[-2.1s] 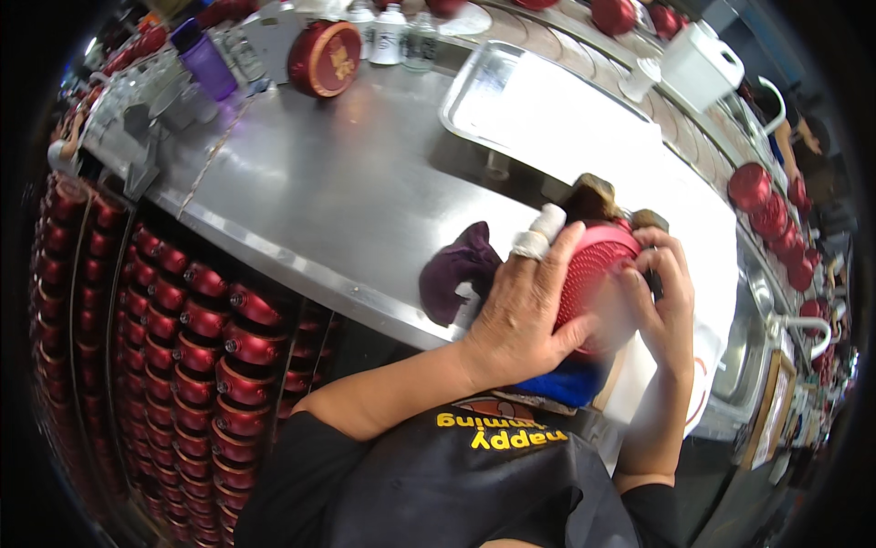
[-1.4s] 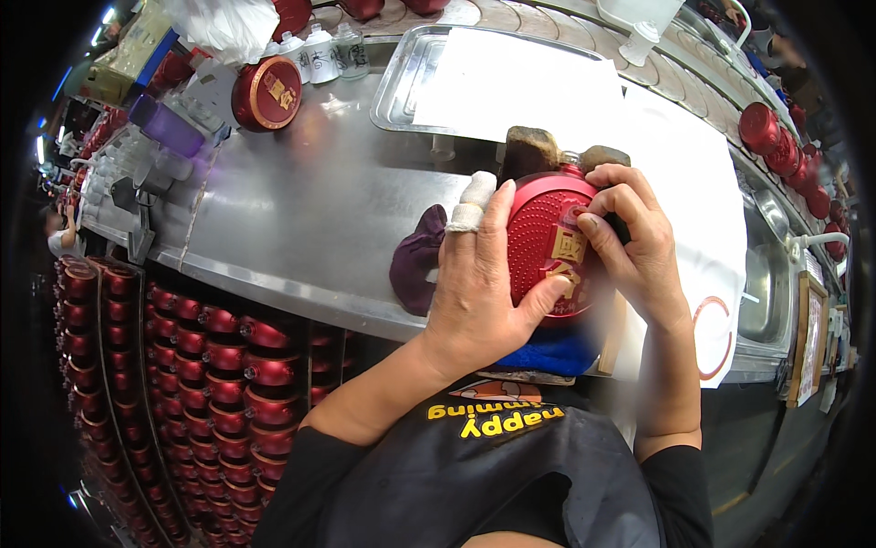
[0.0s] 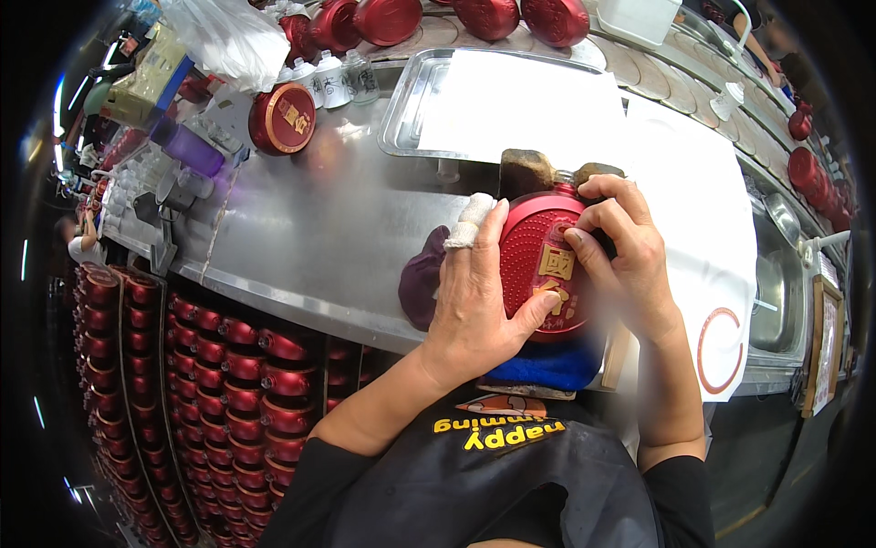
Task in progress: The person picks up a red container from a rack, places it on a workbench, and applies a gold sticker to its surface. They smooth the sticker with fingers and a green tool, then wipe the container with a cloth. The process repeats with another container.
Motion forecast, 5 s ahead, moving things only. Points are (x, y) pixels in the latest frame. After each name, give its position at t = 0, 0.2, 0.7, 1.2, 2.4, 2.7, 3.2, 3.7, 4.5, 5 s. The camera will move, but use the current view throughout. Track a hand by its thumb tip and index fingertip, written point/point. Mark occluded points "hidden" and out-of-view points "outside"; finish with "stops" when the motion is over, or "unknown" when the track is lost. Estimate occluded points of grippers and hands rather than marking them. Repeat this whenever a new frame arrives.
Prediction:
green scraper: (602, 242) (602, 241) hidden hidden hidden hidden hidden (541, 340) (590, 276) hidden
left hand: (545, 300)/(496, 203) (546, 300)/(495, 205) (549, 229)/(521, 189) (560, 224)/(528, 191) (537, 202)/(528, 186) (539, 203)/(526, 185) (549, 282)/(501, 198) (548, 319)/(555, 225) (492, 345)/(483, 271) (478, 335)/(448, 253)
right hand: (577, 231)/(587, 229) (576, 232)/(587, 228) (593, 254)/(595, 211) (586, 242)/(599, 204) (574, 231)/(594, 208) (573, 228)/(593, 205) (570, 268)/(600, 207) (560, 344)/(558, 339) (586, 302)/(591, 288) (725, 411)/(732, 396)

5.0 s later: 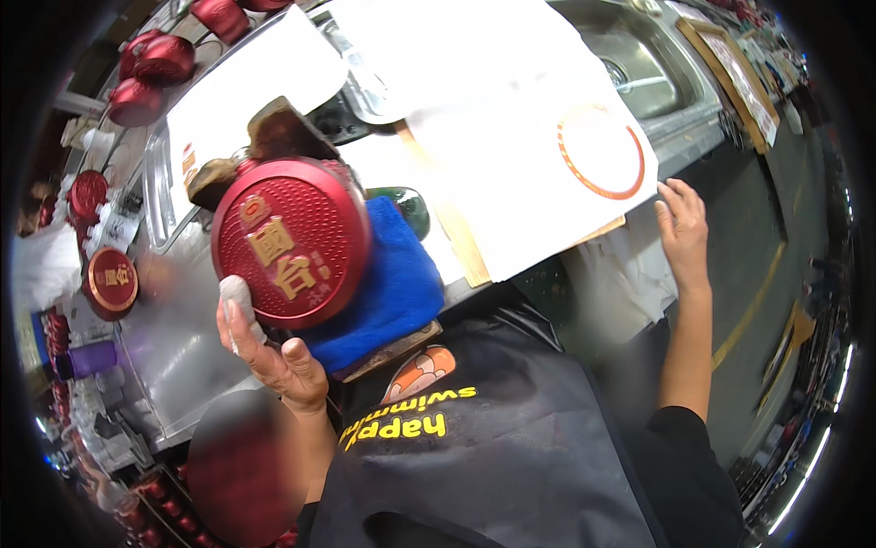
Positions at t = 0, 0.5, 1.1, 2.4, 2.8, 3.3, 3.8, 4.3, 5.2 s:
green scraper: hidden hidden hidden (570, 121) hidden hidden hidden (434, 143) hidden
gold ring sticker: (601, 152) (599, 154) (601, 161) (552, 166) (539, 161) (495, 92) (465, 49) (344, 274) (251, 192)
left hand: (292, 347)/(224, 302) (289, 335)/(224, 296) (444, 309)/(406, 235) (544, 165)/(515, 114) (503, 162)/(516, 92) (451, 145)/(441, 55) (294, 204)/(270, 159) (350, 301)/(331, 286) (236, 214)/(230, 230)
right hand: (665, 202)/(661, 183) (637, 213)/(624, 183) (600, 160)/(598, 165) (565, 174)/(532, 128) (550, 161)/(519, 140) (463, 33)/(471, 35) (445, 22)/(448, 18) (417, 230)/(418, 211) (321, 173)/(292, 146)

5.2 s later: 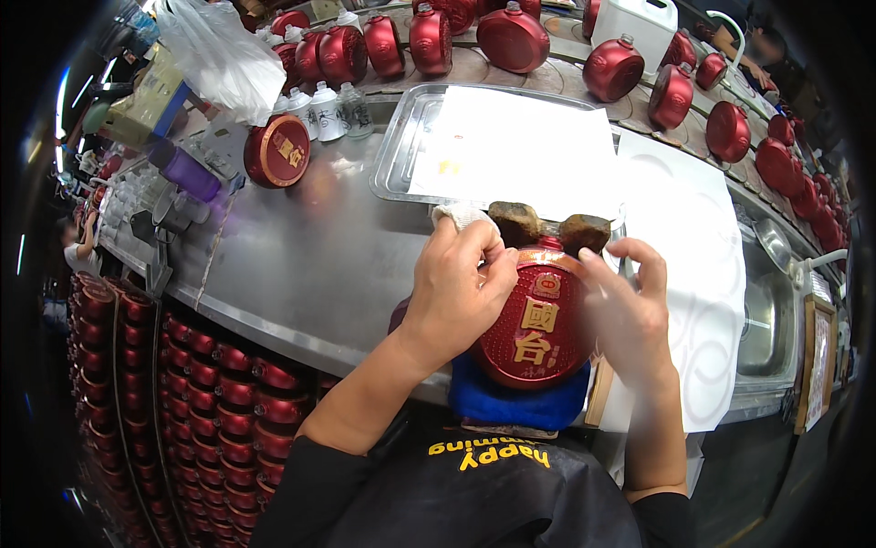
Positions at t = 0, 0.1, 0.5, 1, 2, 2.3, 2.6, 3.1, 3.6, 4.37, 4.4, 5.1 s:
gold ring sticker: (541, 259) (541, 260) (537, 261) (536, 259) (549, 260) (547, 260) (552, 260) (547, 259) (504, 269) (492, 290) (493, 289) (498, 287)
left hand: (508, 255)/(493, 261) (507, 256)/(492, 261) (502, 259)/(487, 266) (516, 273)/(520, 238) (540, 302)/(541, 247) (544, 306)/(549, 248) (544, 306)/(544, 248) (532, 303)/(533, 251) (477, 299)/(478, 280) (468, 320)/(459, 320) (471, 319)/(459, 310) (489, 338)/(474, 285)
right hand: (586, 289)/(587, 257) (576, 305)/(577, 264) (573, 307)/(571, 261) (570, 309)/(571, 261) (566, 309)/(569, 262) (564, 309)/(568, 261) (564, 311)/(572, 261) (566, 310)/(570, 263) (555, 301)/(552, 253) (548, 301)/(530, 255) stops

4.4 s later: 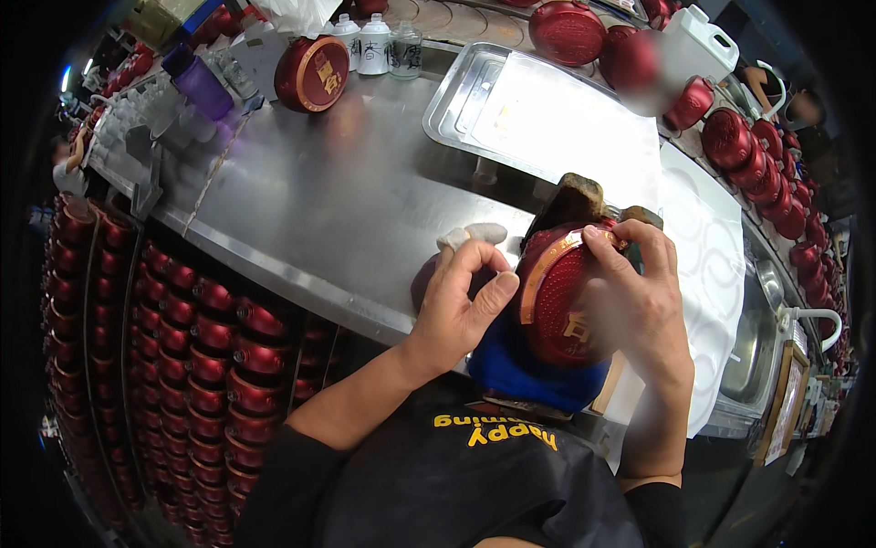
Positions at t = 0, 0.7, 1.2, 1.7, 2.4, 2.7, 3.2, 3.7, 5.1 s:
green scraper: (631, 256) (635, 258) (634, 257) hidden hidden hidden hidden (658, 359) (666, 346)
gold ring sticker: (545, 262) (551, 260) (549, 263) (579, 240) (631, 273) (630, 292) (628, 298) (623, 334) (615, 288)
left hand: (521, 288)/(503, 276) (537, 311)/(520, 253) (541, 319)/(520, 251) (550, 357)/(559, 262) (613, 303)/(625, 250) (614, 308)/(626, 257) (617, 318)/(630, 263) (617, 352)/(634, 299) (591, 418)/(604, 367)
right hand: (593, 284)/(591, 235) (596, 282)/(593, 233) (594, 280)/(593, 233) (612, 287)/(620, 238) (621, 322)/(633, 284) (614, 335)/(633, 297) (608, 332)/(630, 294) (620, 368)/(634, 361) (626, 372)/(648, 325)

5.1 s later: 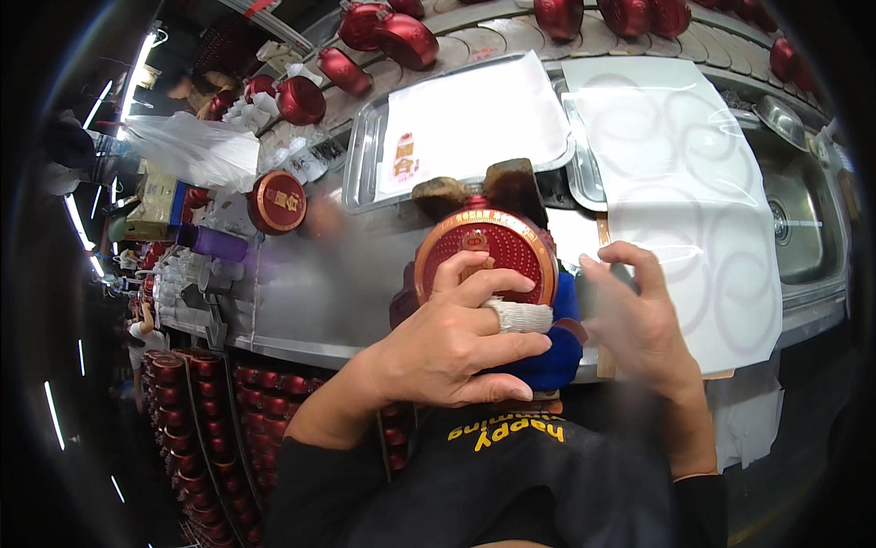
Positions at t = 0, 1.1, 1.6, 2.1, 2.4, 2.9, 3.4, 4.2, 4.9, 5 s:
green scraper: (623, 278) (577, 274) (574, 278) (574, 282) (572, 287) hidden hidden hidden hidden hidden
gold ring sticker: (506, 253) (485, 269) (485, 274) (485, 274) (488, 274) (491, 272) (495, 268) (504, 268) stops
left hand: (530, 394)/(540, 335) (536, 366)/(534, 318) (530, 329)/(522, 309) (519, 337)/(513, 332) (488, 345)/(490, 346) (453, 339)/(432, 339) (474, 343)/(452, 329) (458, 322)/(448, 307) (503, 331)/(425, 274) (505, 330)/(425, 274)
right hand: (583, 328)/(582, 267) (545, 277)/(542, 238) (544, 289)/(549, 231) (541, 288)/(551, 230) (538, 301)/(558, 228) (526, 318)/(566, 229) (518, 328)/(572, 230) (518, 330)/(579, 227) (528, 324)/(583, 226) (528, 326)/(582, 226)

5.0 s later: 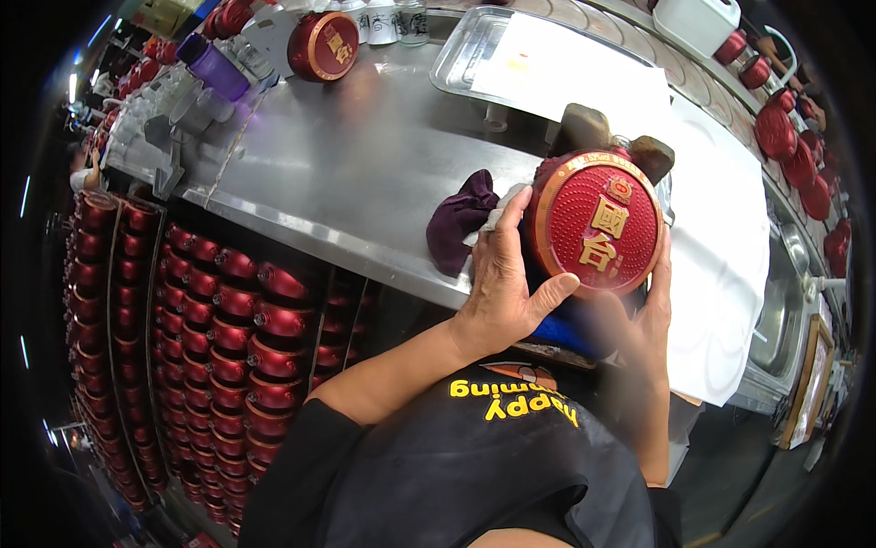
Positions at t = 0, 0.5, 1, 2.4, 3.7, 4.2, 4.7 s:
green scraper: hidden hidden hidden hidden (664, 225) (575, 317) (548, 203)
left hand: (573, 285)/(517, 190) (564, 271)/(522, 189) (578, 294)/(522, 191) (636, 306)/(665, 251) (562, 218)/(567, 153) (552, 210)/(558, 143) (501, 248)/(497, 171)
right hand: (593, 290)/(660, 227) (596, 290)/(661, 227) (597, 291)/(661, 225) (607, 307)/(658, 244) (668, 221)/(668, 214) (577, 335)/(581, 323) (555, 208)/(571, 195)

